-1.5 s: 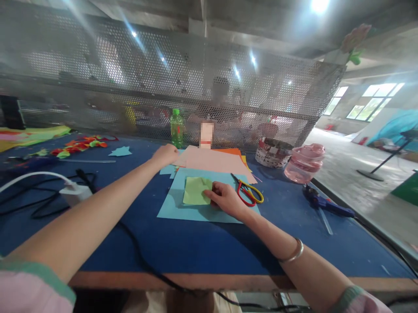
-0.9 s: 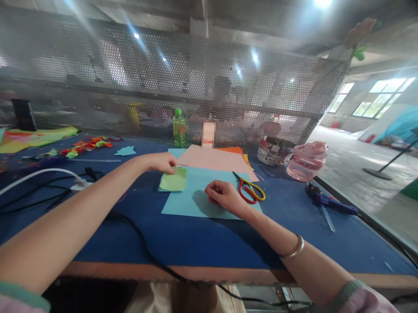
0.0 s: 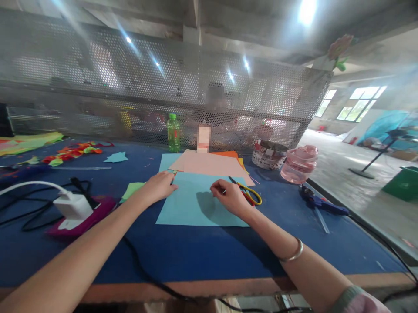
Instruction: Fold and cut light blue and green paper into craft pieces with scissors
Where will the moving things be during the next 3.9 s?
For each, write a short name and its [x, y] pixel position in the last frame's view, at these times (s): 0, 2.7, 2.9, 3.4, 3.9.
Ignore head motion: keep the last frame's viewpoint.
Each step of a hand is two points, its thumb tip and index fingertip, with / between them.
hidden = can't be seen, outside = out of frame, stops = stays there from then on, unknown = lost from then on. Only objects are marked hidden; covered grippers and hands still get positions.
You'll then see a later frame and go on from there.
large light blue paper sheet: [201, 198] [196, 177] [196, 180] [195, 161] [196, 179]
right hand: [214, 190]/[212, 192] [239, 171]/[233, 171] [235, 182]/[233, 178] [243, 174]/[240, 170] [247, 164]/[242, 164]

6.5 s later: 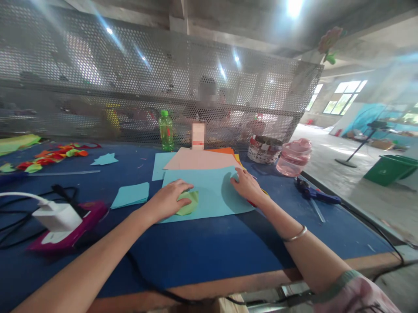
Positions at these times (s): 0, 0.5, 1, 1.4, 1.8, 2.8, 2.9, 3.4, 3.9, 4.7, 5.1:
large light blue paper sheet: [206, 192] [208, 189] [207, 190] [206, 184] [205, 186] [203, 177] [203, 175] [204, 172] [205, 176] [212, 174] [213, 174]
green paper square: [187, 203] [189, 203] [188, 203] [184, 204] [184, 204] [184, 194] [184, 192] [187, 185] [191, 192] [193, 197] [189, 196]
left hand: [190, 198]/[194, 189] [192, 200]/[193, 193] [191, 200]/[194, 193] [189, 199]/[189, 196] [188, 199]/[189, 196] [174, 175]/[162, 167] [174, 174]/[161, 166] [181, 182]/[183, 178] [185, 191]/[184, 185] [197, 193]/[195, 188] [195, 185]/[198, 184]
right hand: [233, 179]/[235, 169] [231, 177]/[232, 171] [232, 183]/[236, 186] [227, 173]/[226, 176] [226, 177]/[225, 180] unknown

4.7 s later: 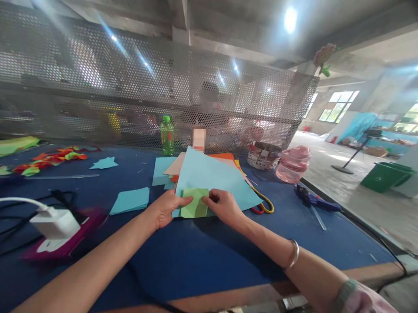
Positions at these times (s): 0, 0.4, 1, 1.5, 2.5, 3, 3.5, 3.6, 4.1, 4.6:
left hand: [199, 199]/[197, 194] [197, 190]/[200, 190] [196, 188]/[201, 189] [193, 185]/[201, 189] [195, 186]/[201, 189] stops
right hand: [205, 199]/[213, 206] [201, 198]/[209, 206] [200, 198]/[206, 205] [199, 199]/[206, 206] [199, 199]/[205, 205] [199, 200]/[206, 205] [199, 199]/[205, 205] [199, 199]/[205, 206] [199, 199]/[206, 205] [200, 200]/[204, 195]

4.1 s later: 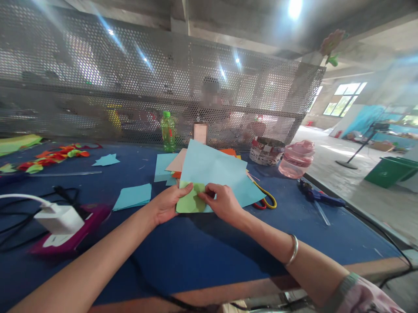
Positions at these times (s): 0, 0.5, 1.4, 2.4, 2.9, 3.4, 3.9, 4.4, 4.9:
large light blue paper sheet: [217, 174] [217, 172] [204, 164] [201, 160] [197, 157] [192, 154] [188, 150] [197, 155] [222, 181]
green paper square: [191, 198] [192, 198] [186, 187] [179, 185] [174, 182] [174, 180] [174, 178] [177, 181] [193, 201]
red and yellow handled scissors: [263, 197] [263, 197] [263, 197] [263, 197] [263, 197] [258, 190] [258, 172] [265, 193] [270, 194]
left hand: [197, 185]/[204, 185] [197, 185]/[204, 183] [186, 176]/[192, 172] [180, 174]/[185, 171] [175, 173]/[180, 170] [174, 170]/[179, 168] [171, 168]/[177, 166] [176, 170]/[183, 168] [197, 188]/[201, 188]
right hand: [201, 195]/[208, 201] [202, 195]/[206, 191] [196, 197]/[208, 209] [240, 162]/[239, 163] [250, 170]/[252, 175] [255, 192]/[256, 183] [255, 173]/[257, 174] [260, 184]/[262, 184] [214, 195]/[211, 175]

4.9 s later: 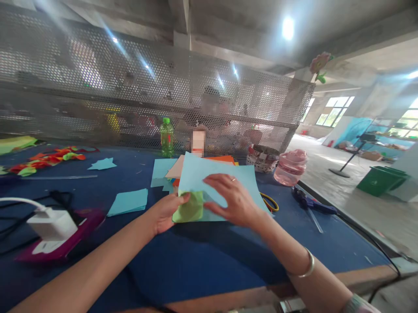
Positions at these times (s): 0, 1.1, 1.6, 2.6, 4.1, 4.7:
large light blue paper sheet: [219, 188] [219, 195] [221, 198] [219, 194] [206, 195] [206, 195]
green paper square: [189, 207] [186, 213] [187, 218] [191, 206] hidden hidden
left hand: [194, 194]/[198, 194] [188, 195]/[189, 192] [187, 216]/[195, 206] [173, 206]/[179, 210] [173, 202]/[168, 204] [173, 201]/[167, 203]
right hand: [211, 201]/[208, 182] [206, 216]/[190, 208] [205, 219]/[190, 213] [208, 212]/[194, 207] [237, 191]/[243, 194] [237, 193]/[241, 192]

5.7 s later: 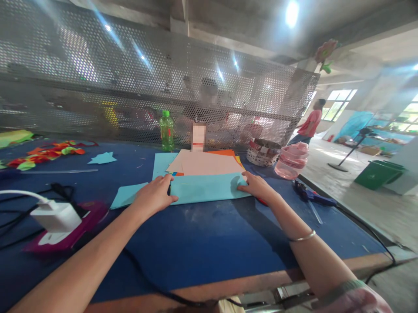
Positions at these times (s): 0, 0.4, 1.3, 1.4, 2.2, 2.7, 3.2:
left hand: [175, 196]/[173, 181] [169, 203]/[195, 193] [165, 208]/[203, 199] [164, 208]/[203, 199] [171, 208]/[201, 201] [184, 199]/[187, 197] [191, 200]/[184, 200]
right hand: [239, 187]/[242, 175] [238, 187]/[242, 175] [242, 186]/[241, 176] [242, 186]/[241, 176] [208, 198]/[205, 197] [208, 196]/[206, 182] [206, 198]/[204, 185]

